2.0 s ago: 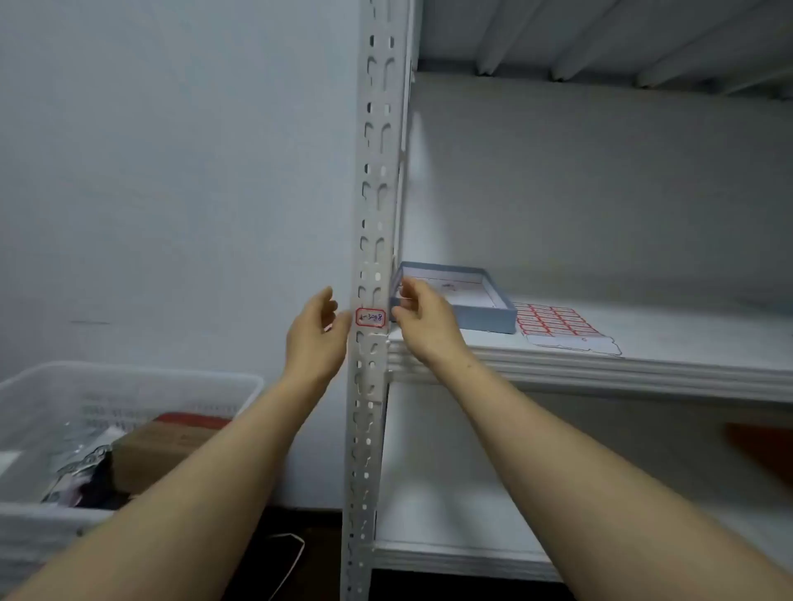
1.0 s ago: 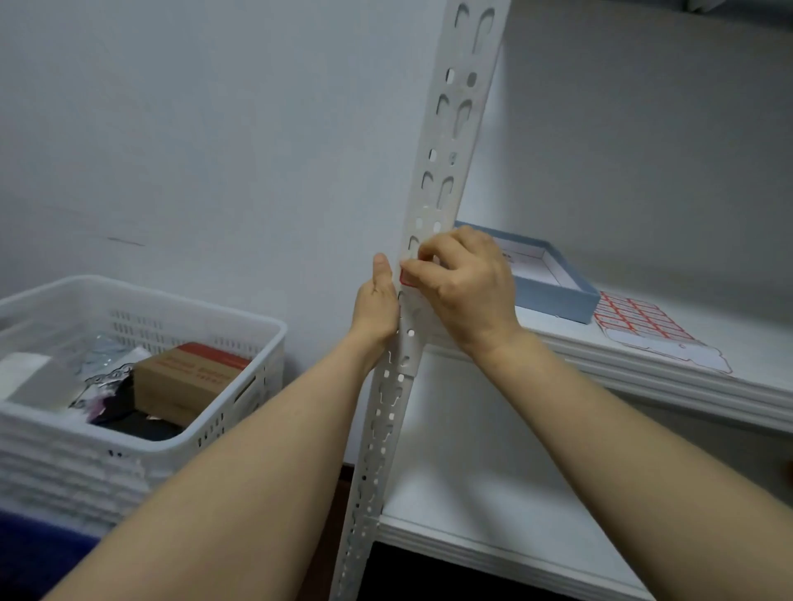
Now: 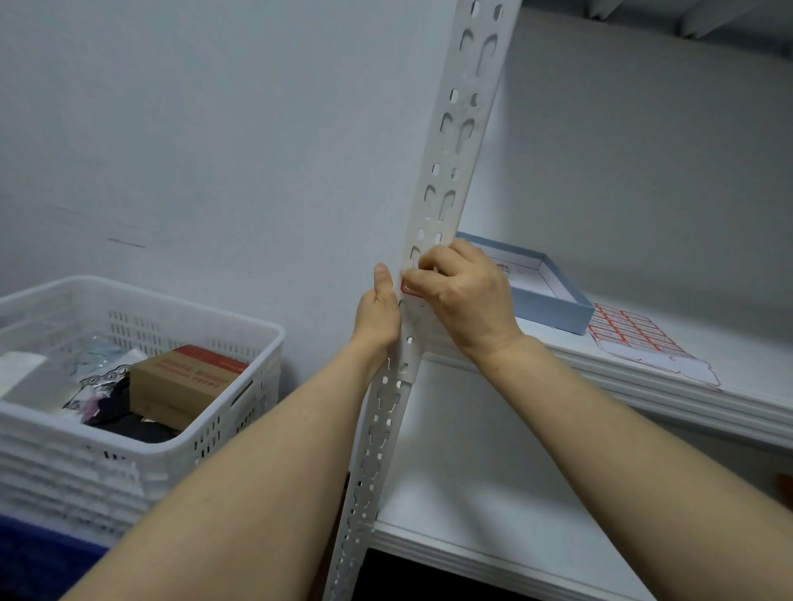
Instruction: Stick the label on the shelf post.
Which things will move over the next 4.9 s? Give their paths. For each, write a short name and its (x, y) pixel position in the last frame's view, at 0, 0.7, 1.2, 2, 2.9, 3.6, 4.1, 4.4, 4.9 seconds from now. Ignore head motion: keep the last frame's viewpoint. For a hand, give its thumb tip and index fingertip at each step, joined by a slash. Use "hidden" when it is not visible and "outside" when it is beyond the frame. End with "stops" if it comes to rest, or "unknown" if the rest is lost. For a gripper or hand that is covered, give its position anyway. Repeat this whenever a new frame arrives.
right hand: (419, 272)/(416, 277) (420, 271)/(418, 278) (421, 270)/(417, 278) (417, 273)/(414, 274) (421, 277)/(418, 280) (418, 273)/(413, 279) (416, 269)/(414, 264) (423, 262)/(421, 280) (408, 260)/(415, 271)

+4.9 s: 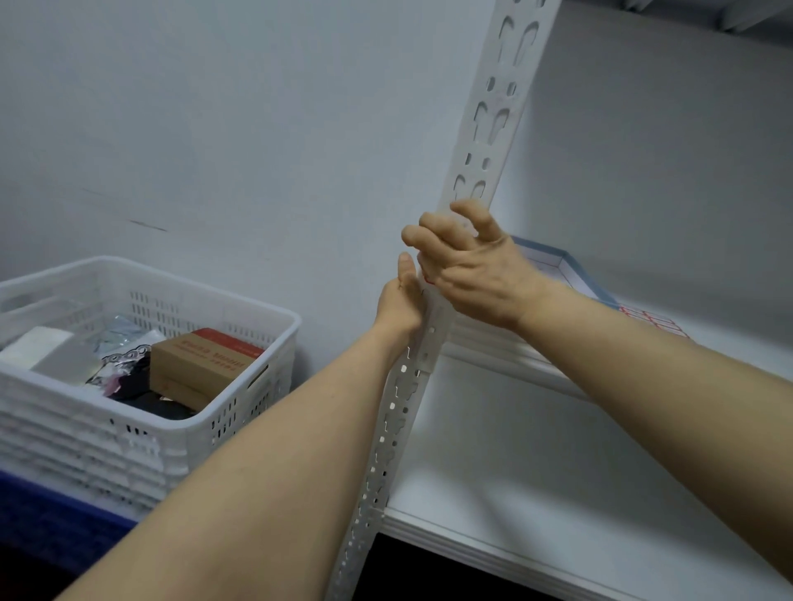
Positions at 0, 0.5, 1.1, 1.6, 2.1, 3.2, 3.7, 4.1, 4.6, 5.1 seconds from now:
left hand: (405, 253)/(439, 292) (411, 263)/(437, 292) (438, 265)/(460, 283) (437, 267)/(459, 282) (439, 267)/(460, 285) (441, 265)/(460, 284) (440, 263)/(461, 285) (444, 264)/(461, 286) (442, 268)/(460, 286) (421, 250)/(463, 279)
right hand: (434, 249)/(439, 261) (492, 221)/(503, 195) (460, 226)/(452, 217) (460, 225)/(453, 220) stops

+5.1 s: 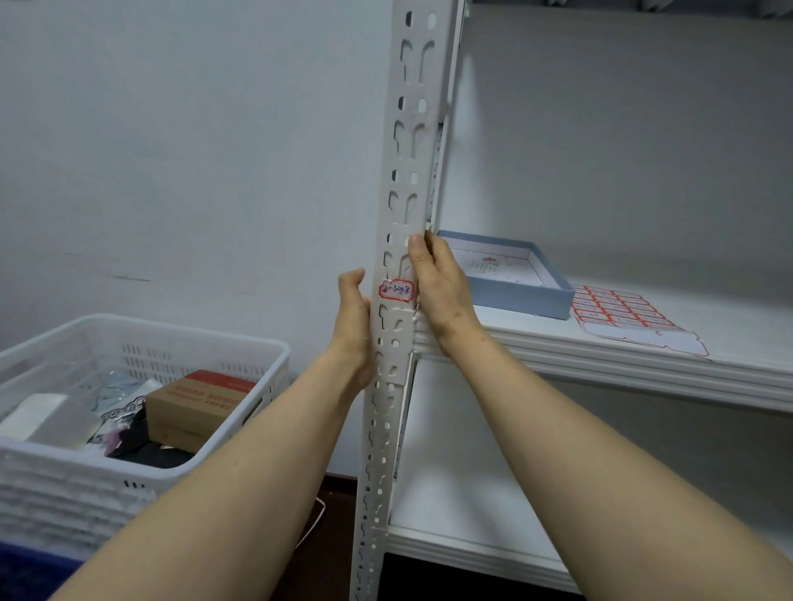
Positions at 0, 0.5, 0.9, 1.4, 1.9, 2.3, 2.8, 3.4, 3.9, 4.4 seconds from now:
left hand: (371, 266)/(418, 288) (356, 269)/(390, 286) (360, 272)/(402, 301) (360, 272)/(397, 295) (360, 270)/(400, 303) (359, 273)/(398, 298) (374, 288)/(389, 324) (360, 272)/(404, 300) (361, 274)/(392, 293) (360, 273)/(392, 295)
right hand: (408, 235)/(404, 233) (396, 275)/(408, 279) (404, 270)/(410, 282) (403, 271)/(401, 280) (406, 263)/(412, 274) (401, 270)/(404, 281) (386, 270)/(391, 278) (394, 268)/(389, 272) (380, 266)/(394, 282) (382, 268)/(389, 273)

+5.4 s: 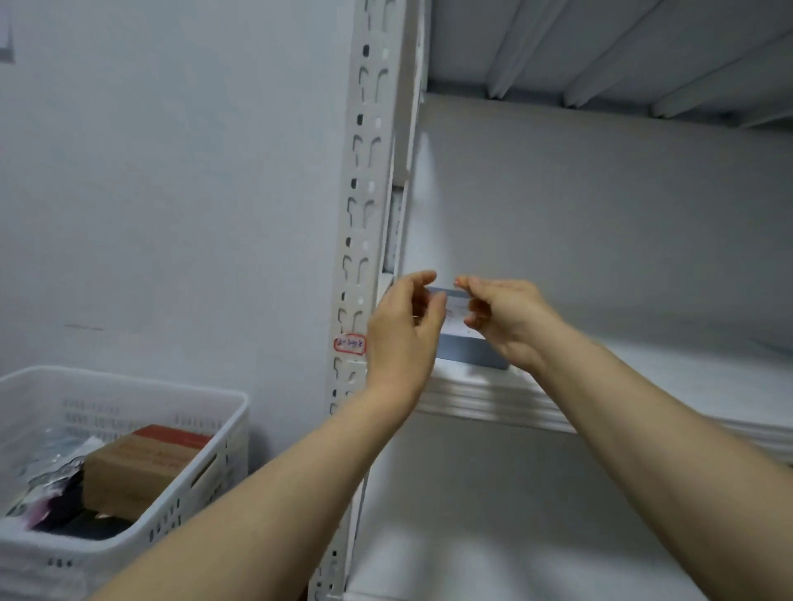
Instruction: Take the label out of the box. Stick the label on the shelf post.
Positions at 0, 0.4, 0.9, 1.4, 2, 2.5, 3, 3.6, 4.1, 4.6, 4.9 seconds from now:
left hand: (440, 291)/(435, 273) (492, 275)/(486, 261) (471, 253)/(475, 275) (460, 274)/(457, 291) (464, 295)/(457, 303) (409, 323)/(408, 281) (356, 339)/(337, 323) (357, 337)/(360, 337) (366, 337)/(348, 330) (363, 331)/(355, 335) (366, 332)/(362, 342)
right hand: (461, 280)/(456, 285) (485, 272)/(485, 275) (475, 270)/(474, 265) (487, 281)/(481, 288) (484, 298)/(487, 300) (443, 301)/(425, 287) (378, 350)/(366, 318) (369, 365)/(362, 323) (378, 361)/(355, 332) stops

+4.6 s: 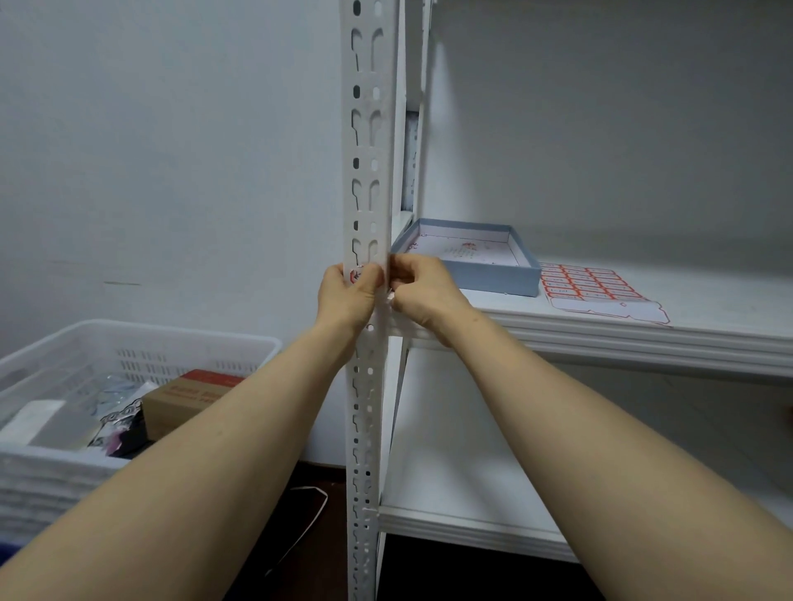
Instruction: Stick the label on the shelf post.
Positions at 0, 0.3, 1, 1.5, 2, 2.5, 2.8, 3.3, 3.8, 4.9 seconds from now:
left hand: (376, 265)/(369, 270) (379, 265)/(376, 276) (381, 268)/(377, 282) (384, 268)/(382, 283) (382, 266)/(379, 278) (378, 268)/(375, 277) (378, 266)/(378, 278) stops

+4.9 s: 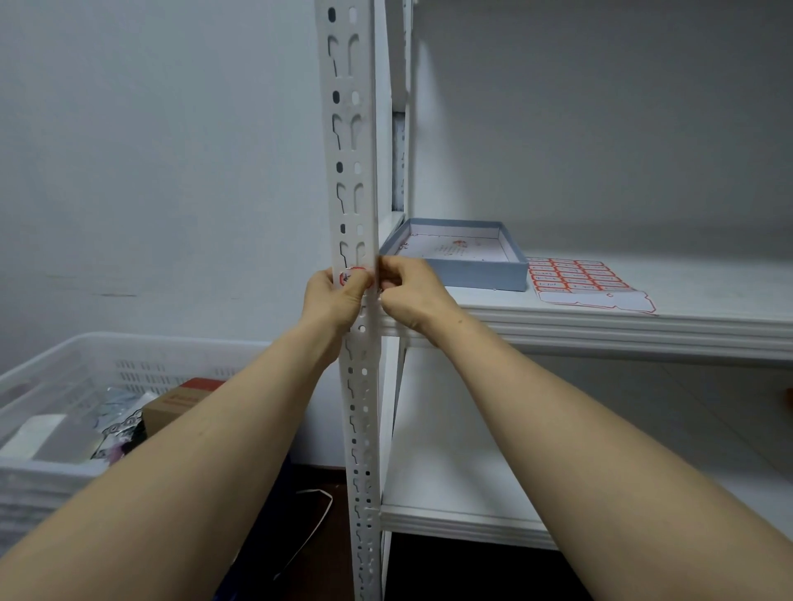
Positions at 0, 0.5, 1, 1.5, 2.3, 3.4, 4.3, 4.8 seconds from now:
small red-bordered white label: (349, 276) (349, 276) (349, 276) (349, 276) (368, 278) (361, 271) stops
left hand: (372, 274)/(370, 285) (369, 275)/(370, 284) (368, 275)/(371, 285) (350, 263)/(322, 255) (367, 274)/(370, 287) (366, 271)/(361, 311) (366, 275)/(364, 297) (360, 277)/(365, 295)
right hand: (381, 301)/(359, 272) (380, 301)/(358, 272) (381, 299)/(359, 270) (391, 295)/(359, 275) (395, 298)/(361, 287) (396, 296)/(360, 282) (394, 296)/(359, 277) (388, 296)/(356, 277)

